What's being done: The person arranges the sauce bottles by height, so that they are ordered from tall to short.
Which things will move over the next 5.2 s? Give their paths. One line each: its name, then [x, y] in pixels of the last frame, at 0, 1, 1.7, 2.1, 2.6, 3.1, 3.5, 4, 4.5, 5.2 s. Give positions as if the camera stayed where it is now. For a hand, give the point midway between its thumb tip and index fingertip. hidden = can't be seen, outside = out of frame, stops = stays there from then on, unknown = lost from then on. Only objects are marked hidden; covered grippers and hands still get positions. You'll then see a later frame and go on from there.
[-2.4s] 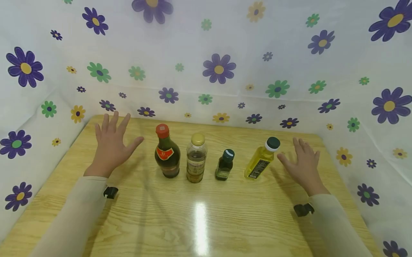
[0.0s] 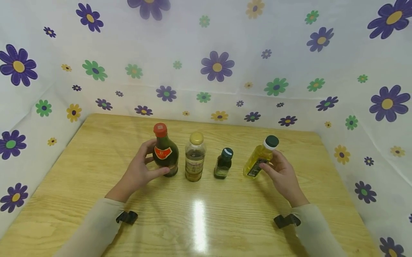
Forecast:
dark green bottle with red cap: [165, 153] [165, 154] [165, 153] [165, 153] [166, 153] [166, 151] [165, 148] [162, 142] [159, 132] [159, 122]
left hand: [166, 154] [168, 152] [170, 152] [170, 152] [171, 151] [172, 149] [170, 146] [167, 142] [164, 132] [163, 123]

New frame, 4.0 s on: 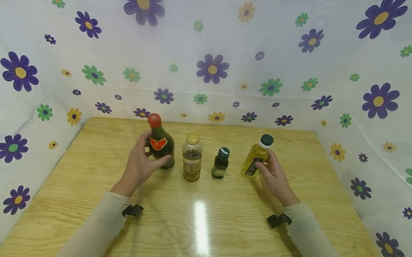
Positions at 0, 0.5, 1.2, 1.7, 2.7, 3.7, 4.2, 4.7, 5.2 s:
dark green bottle with red cap: [160, 143] [157, 134] [157, 124] [159, 120] stops
left hand: [165, 143] [162, 134] [161, 125] [163, 121] [164, 119] [165, 119] [166, 119] [165, 117] [152, 117]

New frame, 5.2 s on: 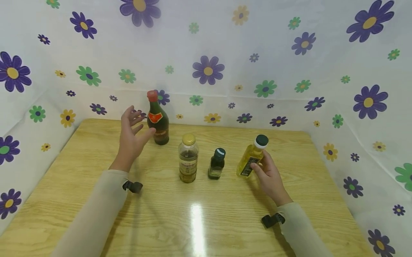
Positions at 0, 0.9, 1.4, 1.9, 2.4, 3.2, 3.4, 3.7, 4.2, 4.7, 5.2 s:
clear bottle with yellow cap: [188, 159] [188, 159] [188, 159] [188, 159] [188, 159] [190, 160] [191, 160] [191, 157] [190, 155] [187, 148] [183, 139]
left hand: [147, 118] [180, 146] [188, 147] [191, 149] [191, 150] [194, 151] [194, 150] [195, 149] [193, 146] [189, 139] [185, 129]

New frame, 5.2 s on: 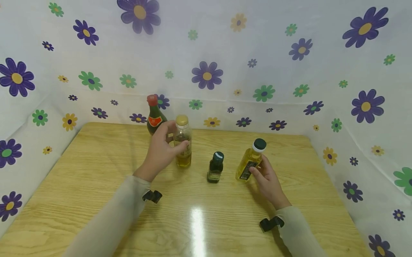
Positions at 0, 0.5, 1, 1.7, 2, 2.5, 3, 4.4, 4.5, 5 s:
clear bottle with yellow cap: [183, 143] [181, 136] [183, 132] [183, 129] stops
left hand: [185, 133] [183, 125] [186, 121] [186, 119] [186, 118] [186, 118] [186, 118] [167, 110] [161, 109] [154, 118]

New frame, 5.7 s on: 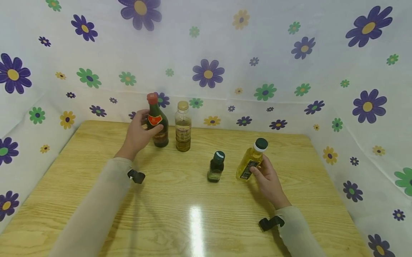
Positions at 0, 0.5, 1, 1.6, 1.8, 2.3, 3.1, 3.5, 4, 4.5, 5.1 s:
yellow oil bottle with dark cap: [250, 161] [251, 161] [250, 160] [250, 159] [251, 158] [245, 149] [232, 131] [223, 128] [212, 128] [210, 128] [208, 130]
right hand: [252, 158] [252, 158] [252, 158] [251, 158] [252, 156] [246, 146] [232, 131] [224, 128] [214, 128] [212, 129] [211, 128]

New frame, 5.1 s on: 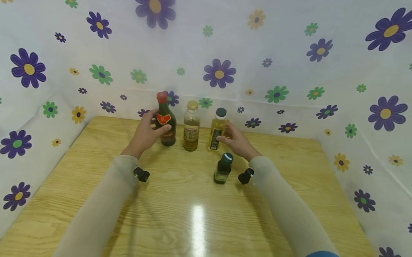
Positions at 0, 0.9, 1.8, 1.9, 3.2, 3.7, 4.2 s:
right hand: [219, 129] [224, 131] [231, 164] [228, 166] [224, 170] stops

